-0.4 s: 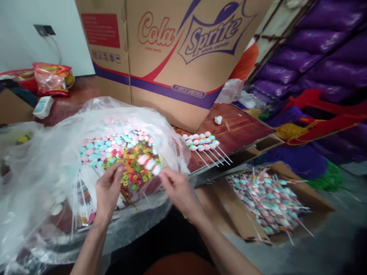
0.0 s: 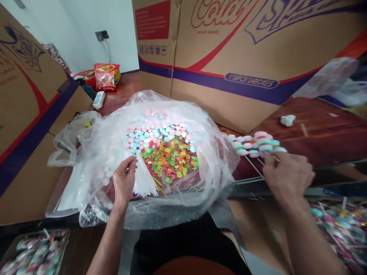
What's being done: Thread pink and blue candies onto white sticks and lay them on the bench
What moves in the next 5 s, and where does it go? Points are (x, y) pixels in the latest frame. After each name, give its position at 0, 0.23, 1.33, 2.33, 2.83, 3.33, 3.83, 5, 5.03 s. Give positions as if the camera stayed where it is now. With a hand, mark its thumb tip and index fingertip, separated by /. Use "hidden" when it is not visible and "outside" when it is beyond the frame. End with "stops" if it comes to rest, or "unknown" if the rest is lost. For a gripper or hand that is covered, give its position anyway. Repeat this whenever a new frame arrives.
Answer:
white stick for candy skewer: hidden hidden (174, 166) (166, 155) (166, 156) (163, 168) (162, 170) (176, 161) (175, 161)
pink candy: hidden hidden (152, 135) (158, 163) (158, 162) (151, 157) (153, 160) (176, 161) (175, 161)
left hand: (136, 160)/(136, 157) (135, 159)/(136, 156) (151, 139)/(154, 136) (156, 160)/(157, 158) (161, 165)/(160, 159) (153, 160)/(151, 154) (153, 163)/(154, 158) (167, 150)/(165, 150) (167, 151)/(164, 150)
right hand: (269, 152)/(267, 156) (184, 170)/(180, 168) (173, 168)/(175, 172) (160, 161)/(160, 162) (161, 162)/(161, 162) (171, 175)/(162, 168) (168, 174)/(159, 171) (181, 169)/(174, 168) (181, 169)/(174, 169)

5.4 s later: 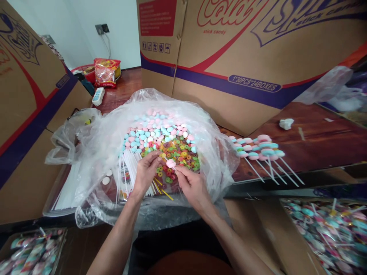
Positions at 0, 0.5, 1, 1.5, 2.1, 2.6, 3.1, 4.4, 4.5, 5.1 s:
white stick for candy skewer: (171, 163) (167, 169) (177, 162) (173, 167) (172, 167) (168, 170) (164, 172) (175, 164) stops
pink candy: (171, 163) (167, 168) (178, 163) (174, 168) (173, 169) (170, 172) (166, 174) (177, 168) stops
yellow ring candy: (163, 156) (162, 166) (174, 159) (170, 163) (169, 163) (165, 167) (161, 170) (175, 164) stops
blue candy: hidden hidden hidden hidden (142, 137) (152, 157) (151, 160) (172, 160) stops
left hand: (164, 157)/(161, 154) (163, 164)/(161, 163) (155, 145)/(156, 147) (144, 138)/(141, 136) (147, 139)/(144, 136) (156, 159)/(152, 154) (152, 162)/(151, 157) (161, 154)/(163, 148) (161, 149)/(164, 145) (165, 151)/(167, 150)
right hand: (178, 171)/(170, 169) (174, 175)/(169, 178) (180, 169)/(180, 179) (177, 172)/(176, 180) (177, 173)/(176, 180) (173, 176)/(173, 184) (169, 178)/(171, 188) (178, 171)/(180, 183) stops

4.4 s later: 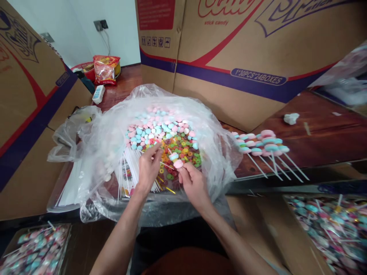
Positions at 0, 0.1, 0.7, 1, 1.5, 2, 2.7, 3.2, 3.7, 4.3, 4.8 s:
white stick for candy skewer: (176, 160) (179, 161) (178, 160) (171, 163) (170, 164) (169, 166) (173, 163) (171, 162) (170, 162) (171, 162) (166, 164)
pink candy: (178, 164) (182, 165) (181, 164) (173, 167) (173, 168) (172, 169) (176, 168) (175, 168) (174, 167) (174, 168) (170, 170)
yellow ring candy: (176, 160) (179, 161) (178, 160) (170, 164) (170, 164) (168, 165) (173, 164) (171, 164) (171, 164) (171, 164) (167, 166)
blue candy: (174, 157) (177, 157) (176, 156) (168, 160) (167, 161) (165, 162) (171, 160) (169, 160) (169, 160) (169, 160) (165, 162)
orange ring candy: hidden hidden (166, 144) (161, 150) (159, 152) (161, 158) (168, 157) (166, 157) (165, 157) (166, 156) (161, 158)
white candy: hidden hidden hidden hidden hidden hidden hidden hidden hidden (154, 138) (153, 152)
left hand: (162, 151)/(165, 145) (163, 146)/(166, 142) (166, 148)/(168, 147) (163, 152)/(162, 150) (160, 153)/(157, 147) (160, 155)/(158, 151) (155, 139)/(156, 140) (152, 137)/(154, 132) (158, 133)/(164, 128) (158, 142)/(155, 137) (154, 153)/(153, 148)
right hand: (180, 168)/(181, 179) (183, 168)/(184, 179) (183, 169)/(182, 178) (178, 171)/(175, 177) (176, 171)/(173, 177) (176, 172)/(174, 179) (179, 171)/(179, 181) (178, 171)/(175, 178) (177, 172)/(174, 178) (177, 171)/(176, 179) (174, 173)/(174, 181)

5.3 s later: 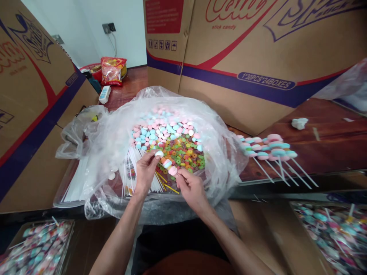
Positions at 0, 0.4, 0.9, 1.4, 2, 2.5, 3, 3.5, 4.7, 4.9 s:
white stick for candy skewer: (169, 165) (170, 164) (179, 164) (271, 141) (264, 142) stops
pink candy: (173, 170) (173, 169) (181, 168) (275, 147) (268, 148) stops
blue candy: (167, 163) (169, 163) (179, 163) (271, 139) (264, 141) stops
white candy: (159, 154) (164, 155) (174, 157) (267, 133) (261, 135) stops
white stick for candy skewer: hidden hidden hidden hidden (154, 161) (154, 161) (153, 163) (164, 160) (167, 165) (165, 167)
pale pink candy: hidden hidden hidden hidden hidden hidden hidden (146, 141) (154, 153) (155, 156)
left hand: (160, 156)/(159, 151) (164, 158)/(166, 154) (170, 160)/(168, 155) (153, 159)/(152, 156) (146, 154)/(149, 151) (152, 137)/(155, 133) (148, 138)/(149, 132) (150, 141)/(150, 138) (158, 155)/(156, 149) (158, 157)/(156, 151)
right hand: (176, 174)/(178, 183) (177, 174)/(176, 181) (181, 171)/(179, 180) (273, 155)/(266, 158) (163, 168)/(160, 168) (163, 169)/(160, 170) (162, 168)/(159, 169) (178, 171)/(172, 171) (173, 173)/(165, 170) (173, 174)/(164, 170)

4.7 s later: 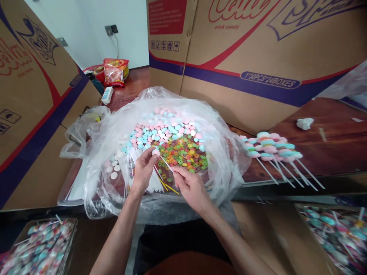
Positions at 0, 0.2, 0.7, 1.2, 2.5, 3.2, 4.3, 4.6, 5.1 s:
white stick for candy skewer: (168, 165) (167, 167) (168, 170) (182, 163) (172, 169) (172, 172) (177, 166) (175, 166) (170, 168)
pale pink candy: (156, 153) (157, 156) (164, 165) (182, 164) (171, 168) (174, 174) (178, 168) (176, 167) (172, 170)
orange ring candy: hidden hidden hidden hidden (164, 160) (171, 171) (175, 163) (172, 162) (168, 165)
left hand: (159, 155)/(157, 149) (160, 157)/(158, 151) (164, 168)/(166, 161) (169, 159)/(176, 159) (166, 161)/(161, 158) (174, 168)/(168, 167) (153, 141)/(153, 139) (160, 150)/(156, 146) (161, 157)/(160, 152)
right hand: (175, 173)/(167, 170) (174, 174)/(166, 170) (170, 174)/(163, 176) (187, 170)/(183, 174) (177, 175)/(171, 179) (177, 176)/(176, 185) (181, 172)/(178, 179) (180, 173)/(176, 176) (176, 176)/(172, 179)

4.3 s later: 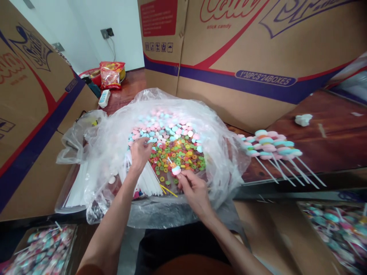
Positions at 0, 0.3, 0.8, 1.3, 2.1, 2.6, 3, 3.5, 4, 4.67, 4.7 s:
pale pink candy: (176, 170) (173, 170) (169, 172) (169, 173) (182, 166) (183, 168) (177, 169) (173, 170) (172, 171) (177, 174) (177, 174)
orange ring candy: (173, 165) (170, 164) (165, 167) (165, 168) (180, 162) (181, 164) (174, 164) (170, 167) (169, 167) (175, 172) (175, 172)
blue candy: hidden (156, 153) (157, 158) (161, 163) (178, 159) (178, 160) (171, 161) (167, 164) (166, 164) (173, 170) (173, 169)
red ring candy: hidden hidden hidden hidden hidden hidden (160, 151) (159, 157) (161, 160) (169, 166) (170, 165)
left hand: (150, 143)/(151, 141) (157, 153)/(153, 148) (158, 159)/(157, 154) (159, 165)/(163, 159) (166, 160)/(170, 153) (166, 154)/(170, 155) (161, 152)/(158, 152) (163, 157)/(159, 156) (160, 160)/(158, 161) (172, 164)/(165, 162) (173, 163)/(166, 161)
right hand: (179, 174)/(176, 181) (178, 176)/(173, 178) (174, 178)/(170, 182) (173, 178)/(173, 186) (184, 170)/(183, 179) (186, 172)/(183, 178) (182, 174)/(178, 177) (178, 175)/(173, 178) (177, 176)/(173, 180) (181, 177)/(179, 184) (181, 176)/(179, 183)

